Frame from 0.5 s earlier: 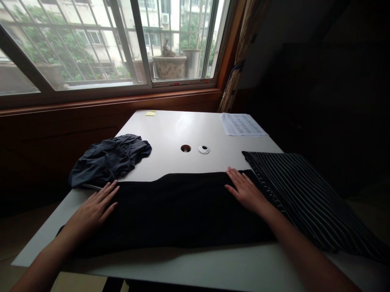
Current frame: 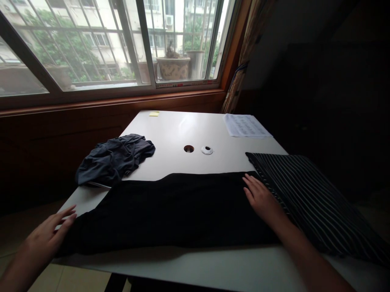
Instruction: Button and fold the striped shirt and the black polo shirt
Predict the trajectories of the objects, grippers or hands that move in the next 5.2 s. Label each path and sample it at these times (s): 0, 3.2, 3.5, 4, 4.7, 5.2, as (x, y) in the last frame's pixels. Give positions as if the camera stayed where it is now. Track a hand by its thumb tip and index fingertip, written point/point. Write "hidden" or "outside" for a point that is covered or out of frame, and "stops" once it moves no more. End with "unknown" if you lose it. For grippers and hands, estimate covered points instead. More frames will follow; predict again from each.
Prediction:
black polo shirt: (175, 213) (163, 221) (175, 212) (199, 204) (202, 203) (194, 213)
left hand: (72, 216)/(74, 210) (111, 225)/(115, 212) (129, 224)/(133, 208) (176, 181)/(176, 178) (189, 171)/(184, 172) (159, 184)/(158, 180)
right hand: (246, 189)/(242, 178) (213, 200)/(211, 183) (229, 181)/(226, 169) (218, 214)/(217, 206) (226, 227)/(218, 223) (187, 272)/(184, 270)

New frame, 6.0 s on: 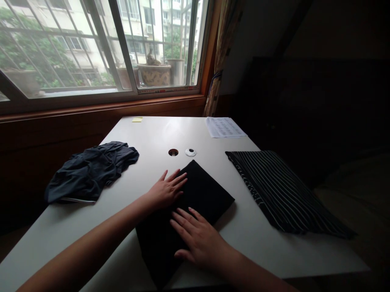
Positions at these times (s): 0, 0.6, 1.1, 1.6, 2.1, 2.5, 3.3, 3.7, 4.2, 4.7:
black polo shirt: (178, 213) (178, 213) (178, 213) (178, 213) (180, 214) (181, 214) (191, 209) stops
left hand: (182, 193)/(189, 181) (192, 182)/(197, 169) (198, 171)/(201, 160) (180, 161)/(181, 155) (155, 195)/(158, 183) (159, 194)/(161, 182) (163, 216)/(164, 205) (176, 176)/(177, 165) (171, 171)/(170, 160) (166, 203)/(170, 187)
right hand: (176, 258)/(170, 222) (186, 253)/(177, 220) (205, 248)/(199, 216) (229, 226)/(219, 211) (226, 192)/(227, 181) (222, 192)/(223, 178) (193, 158)/(191, 151) (180, 174)/(180, 165) (198, 170)/(199, 161) (211, 194)/(210, 181)

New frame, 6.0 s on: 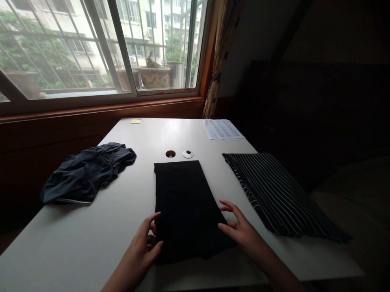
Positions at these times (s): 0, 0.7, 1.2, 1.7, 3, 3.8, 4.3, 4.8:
black polo shirt: (186, 211) (184, 214) (185, 214) (185, 214) (186, 217) (278, 204) (289, 184) (282, 187)
left hand: (161, 239)/(161, 215) (148, 247)/(157, 225) (179, 187)/(181, 173) (167, 172)/(164, 161) (165, 169)/(161, 169) (222, 151)/(215, 151) (241, 137)/(239, 138) (243, 155)/(232, 152)
right hand: (220, 223)/(220, 203) (220, 239)/(212, 233) (188, 180)/(187, 170) (190, 178)/(194, 167) (202, 202)/(202, 183) unknown

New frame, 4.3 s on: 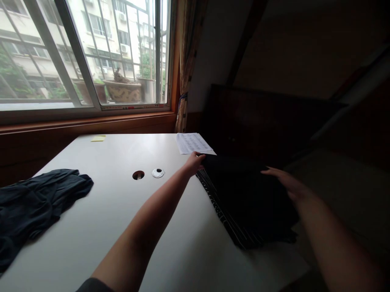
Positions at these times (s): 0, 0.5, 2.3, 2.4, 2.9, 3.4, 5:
black polo shirt: (247, 195) (243, 196) (238, 200) (237, 200) (237, 205) (237, 205) (241, 204)
left hand: (206, 153)/(204, 153) (209, 170)/(200, 167) (208, 171)/(196, 160) (206, 172)/(196, 158) (221, 185)/(221, 175) (224, 196)/(224, 185) (239, 238)/(235, 238)
right hand: (260, 174)/(256, 168) (250, 178)/(248, 173) (236, 172)/(238, 167) (236, 172)/(239, 166) (232, 187)/(230, 177) (228, 183)/(225, 174) unknown

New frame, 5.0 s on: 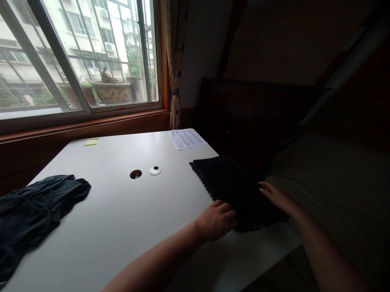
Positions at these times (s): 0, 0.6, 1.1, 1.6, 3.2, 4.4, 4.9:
left hand: (236, 222)/(232, 223) (216, 192)/(213, 179) (198, 202)/(196, 184) (152, 234)/(157, 212) (142, 246)/(147, 222) (141, 247)/(147, 224) (140, 248)/(147, 225)

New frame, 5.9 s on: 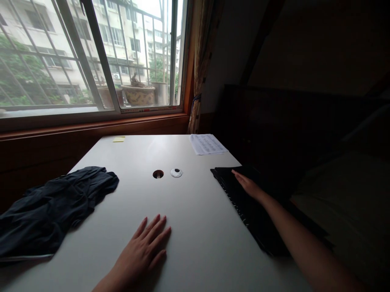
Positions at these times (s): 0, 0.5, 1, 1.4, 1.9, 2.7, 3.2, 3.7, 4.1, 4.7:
dark gray garment with white trim: (53, 209) (53, 209) (53, 209) (53, 209) (53, 209) (53, 209) (53, 211) (50, 213) (141, 226) (164, 237)
right hand: (236, 175)/(231, 172) (239, 170)/(239, 167) (214, 184)/(211, 174) (230, 196)/(224, 183) unknown

